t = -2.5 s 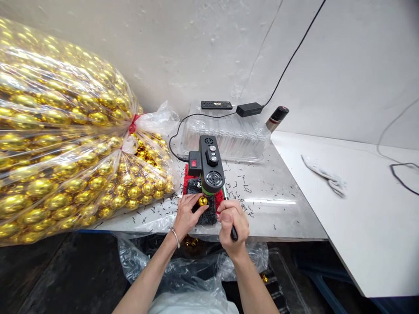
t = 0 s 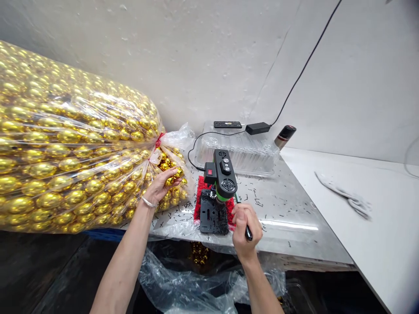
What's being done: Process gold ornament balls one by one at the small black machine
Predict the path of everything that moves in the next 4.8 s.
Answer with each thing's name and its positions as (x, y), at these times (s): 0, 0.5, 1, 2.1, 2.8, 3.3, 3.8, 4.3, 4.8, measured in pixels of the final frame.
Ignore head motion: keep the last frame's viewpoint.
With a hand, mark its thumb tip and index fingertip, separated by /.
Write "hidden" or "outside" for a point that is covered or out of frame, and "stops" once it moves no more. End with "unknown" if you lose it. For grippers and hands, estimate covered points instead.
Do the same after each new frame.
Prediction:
gold ornament ball: (177, 175) (203, 209) (209, 210) (215, 212) (210, 237) hidden hidden hidden hidden
gold ornament ball: (169, 181) (194, 219) (201, 215) hidden (197, 240) (200, 245) (205, 209) (213, 212) (215, 212)
black drill press lever handle: (247, 231) (247, 231) (246, 232) (237, 237) (251, 226) (248, 230) (248, 231) (247, 233) (238, 237)
left hand: (176, 171)/(179, 170) (202, 206)/(204, 199) (212, 214)/(210, 204) (219, 215)/(214, 208) (216, 240)/(211, 236) (203, 245)/(204, 232) (210, 210)/(208, 201) (215, 215)/(214, 205) (218, 216)/(216, 207)
right hand: (239, 213)/(233, 224) (240, 214)/(233, 226) (239, 214)/(233, 226) (235, 226)/(227, 229) (243, 205)/(238, 220) (241, 211)/(235, 224) (240, 213)/(234, 225) (239, 215)/(233, 225) (235, 225)/(227, 229)

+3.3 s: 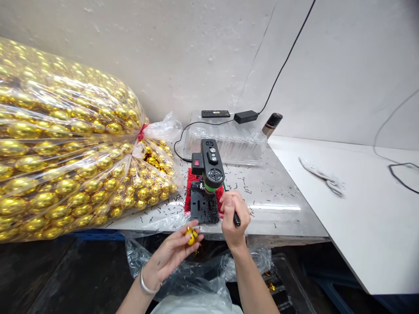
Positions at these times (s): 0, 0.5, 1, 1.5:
gold ornament ball: (191, 235) (196, 201) (204, 202) (206, 203)
black drill press lever handle: (236, 218) (235, 219) (235, 220) (227, 224)
left hand: (194, 236)/(195, 223) (200, 201)/(198, 192) (206, 206)/(205, 196) (208, 206)/(206, 198)
right hand: (229, 200)/(223, 213) (228, 202)/(222, 215) (227, 204)/(221, 214) (224, 214)/(217, 218)

